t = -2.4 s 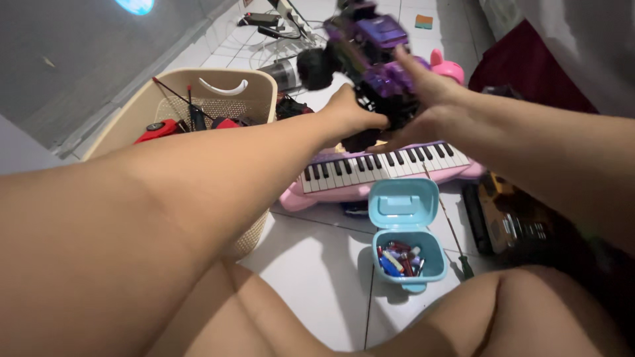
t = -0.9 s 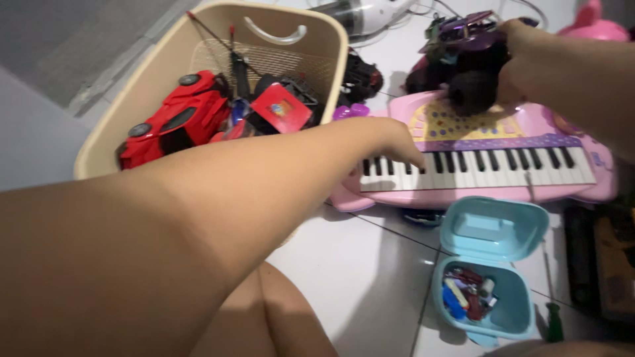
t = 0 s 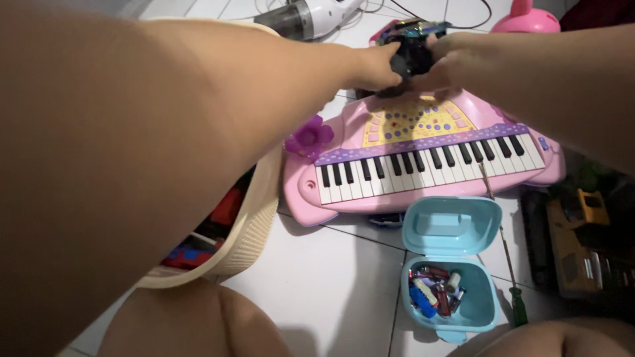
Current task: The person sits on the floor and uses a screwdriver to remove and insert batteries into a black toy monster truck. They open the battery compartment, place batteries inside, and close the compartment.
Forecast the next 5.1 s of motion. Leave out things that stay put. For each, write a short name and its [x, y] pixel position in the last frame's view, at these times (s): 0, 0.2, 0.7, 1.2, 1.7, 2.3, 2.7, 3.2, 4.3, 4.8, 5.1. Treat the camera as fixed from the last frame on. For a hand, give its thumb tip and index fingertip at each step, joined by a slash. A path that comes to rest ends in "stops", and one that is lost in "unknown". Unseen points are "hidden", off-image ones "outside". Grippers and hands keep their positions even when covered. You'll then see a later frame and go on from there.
purple toy monster truck: [409, 55] [405, 44] [386, 34] [393, 52] [411, 65] stops
black and red toy monster truck: [312, 84] [312, 84] [312, 84] [312, 84] [312, 84] [314, 63] outside [500, 90] hidden hidden hidden
left hand: [396, 82]/[396, 42] [391, 68]/[389, 37] [371, 63]/[357, 67] [372, 100]/[356, 92] [311, 82]/[300, 25] [310, 69]/[296, 30] [372, 37]/[342, 26] outside/[482, 50] outside/[605, 10] unknown
right hand: [406, 66]/[427, 72] [418, 41]/[430, 72] [415, 58]/[420, 47] [401, 68]/[402, 59] [321, 92]/[326, 55] [320, 83]/[340, 48] [390, 26]/outside [488, 134]/[568, 50] [567, 230]/outside outside/[617, 184] outside/[623, 237]

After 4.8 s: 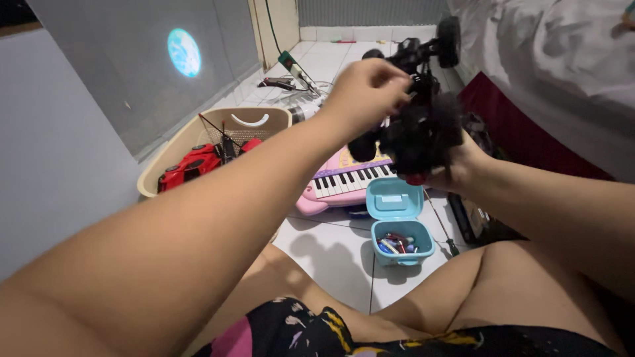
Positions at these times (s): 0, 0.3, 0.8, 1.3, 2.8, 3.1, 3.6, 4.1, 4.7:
black and red toy monster truck: [417, 109] [426, 109] [428, 124] [430, 115] [397, 197] [391, 208] [396, 210] [402, 212] [402, 212]
blue battery pack with wire: hidden [399, 118] [385, 84] [384, 140] [433, 206] [435, 211] [431, 209] [418, 194] [413, 219]
left hand: [411, 78]/[411, 78] [398, 98]/[395, 124] [401, 58]/[397, 68] [385, 90]/[398, 132] [398, 177]/[406, 188] [386, 196]/[395, 197] [391, 212]/[389, 215] [392, 182]/[402, 184] [390, 199]/[400, 204]
right hand: [439, 94]/[402, 117] [454, 105]/[404, 128] [457, 125]/[414, 146] [423, 131]/[405, 141] [418, 184]/[422, 186] [414, 191]/[416, 194] [419, 194]/[412, 200] [418, 185]/[411, 189] [411, 219]/[411, 206]

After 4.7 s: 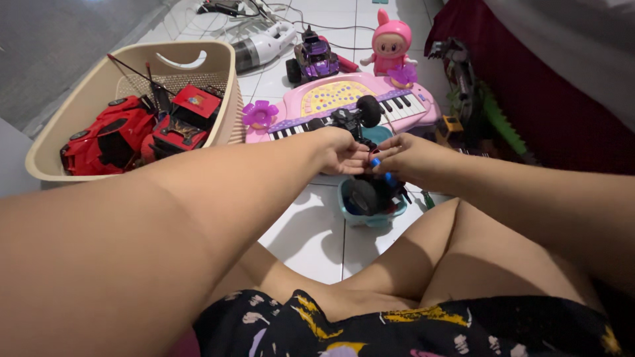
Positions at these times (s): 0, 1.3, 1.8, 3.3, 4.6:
blue battery pack with wire: [381, 169] [395, 122] [425, 124] hidden [422, 127]
left hand: [356, 144]/[367, 149] [365, 135]/[369, 132] [362, 145]/[369, 126] [378, 143]/[374, 139] [380, 145]/[378, 140]
right hand: [379, 169]/[379, 152] [385, 111]/[382, 116] [414, 117]/[400, 123] [387, 133]/[382, 131] [398, 108]/[393, 116]

